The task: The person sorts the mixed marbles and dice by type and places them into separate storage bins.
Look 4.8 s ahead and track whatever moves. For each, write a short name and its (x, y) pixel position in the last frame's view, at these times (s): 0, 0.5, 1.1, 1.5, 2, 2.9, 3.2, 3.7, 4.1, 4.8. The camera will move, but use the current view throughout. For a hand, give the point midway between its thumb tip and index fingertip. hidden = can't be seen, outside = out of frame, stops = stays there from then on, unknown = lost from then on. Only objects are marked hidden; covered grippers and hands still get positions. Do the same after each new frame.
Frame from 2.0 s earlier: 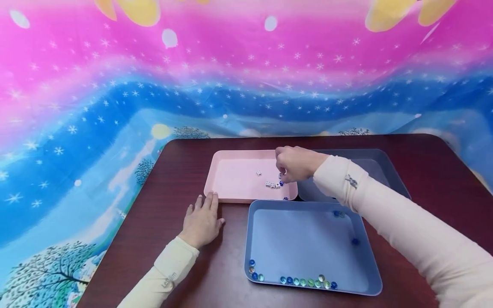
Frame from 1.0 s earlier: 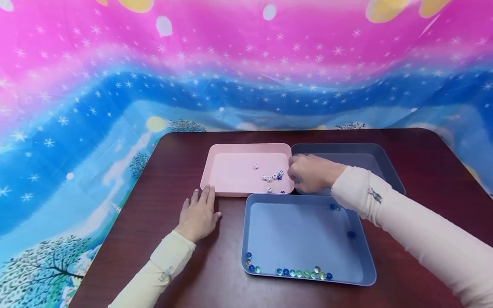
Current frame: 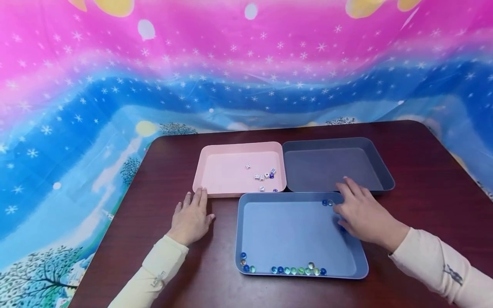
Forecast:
dark blue marble: (342, 229) (342, 228) (337, 209) (312, 172) (302, 168) (286, 162) stops
right hand: (343, 220) (346, 228) (341, 210) (316, 174) (298, 163) (323, 191) (333, 207) (331, 206) (328, 206) (334, 203)

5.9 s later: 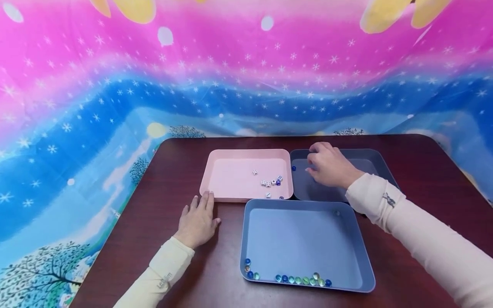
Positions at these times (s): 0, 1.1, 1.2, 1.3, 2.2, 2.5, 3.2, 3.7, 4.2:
clear glass marble: (338, 214) (340, 214) (340, 213) (339, 213) (339, 209) (328, 189) (306, 168) (296, 166) (296, 166)
right hand: (313, 169) (343, 215) (342, 215) (341, 215) (339, 212) (329, 191) (308, 171) (320, 181) (323, 239)

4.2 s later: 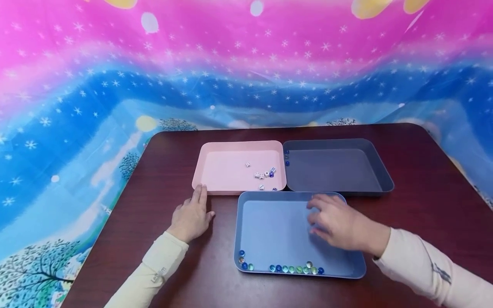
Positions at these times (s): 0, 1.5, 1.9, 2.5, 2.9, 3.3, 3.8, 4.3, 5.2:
dark blue marble: (320, 270) (320, 232) (317, 176) (288, 166) stops
amber glass marble: (309, 264) (309, 264) (309, 264) (309, 264) (309, 264) (309, 264) (309, 264) (305, 262) (322, 186)
right hand: (316, 230) (325, 235) (322, 178) (301, 165) (304, 173) (306, 226) (309, 264) (308, 265) (324, 190)

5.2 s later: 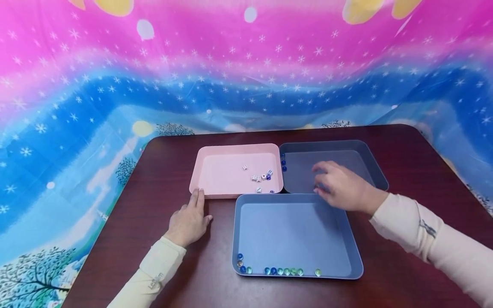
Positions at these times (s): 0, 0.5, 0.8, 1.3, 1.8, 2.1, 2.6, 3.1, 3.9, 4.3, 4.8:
amber glass marble: (317, 187) (299, 161) (285, 170) stops
yellow-green glass marble: (318, 272) (318, 272) (318, 272) (318, 272) (318, 272) (318, 272) (315, 270) (316, 221) (296, 159) (285, 174) (285, 174)
right hand: (320, 191) (300, 166) (306, 166) (311, 189) (317, 265) (318, 270) (314, 270) (318, 221) (298, 162) (301, 164) (293, 227)

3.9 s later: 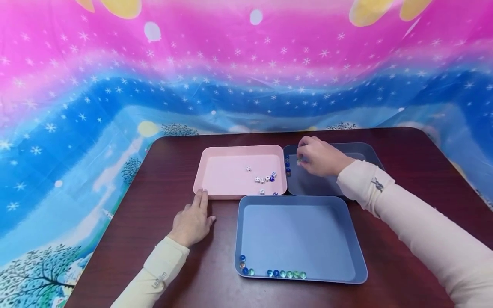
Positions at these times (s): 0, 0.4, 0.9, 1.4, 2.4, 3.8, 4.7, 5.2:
yellow-green glass marble: (300, 161) (288, 175) stops
green glass marble: (303, 275) (303, 275) (303, 275) (302, 274) (309, 245) (289, 185) hidden hidden
right hand: (302, 164) (305, 166) (296, 230) (307, 274) (315, 250) (307, 174) (298, 270) (297, 274)

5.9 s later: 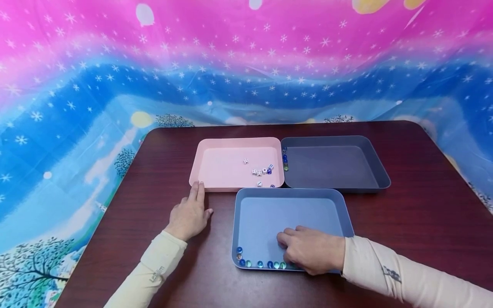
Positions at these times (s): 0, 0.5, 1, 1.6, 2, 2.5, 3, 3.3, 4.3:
green glass marble: (290, 264) (305, 196) (297, 156) (289, 166) stops
green glass marble: (283, 265) (283, 265) (283, 265) (283, 265) (283, 265) (283, 265) (281, 262) (282, 262) (302, 159)
right hand: (295, 266) (308, 200) (300, 160) (304, 165) (284, 201) (286, 265) (287, 265) (288, 263) (307, 161)

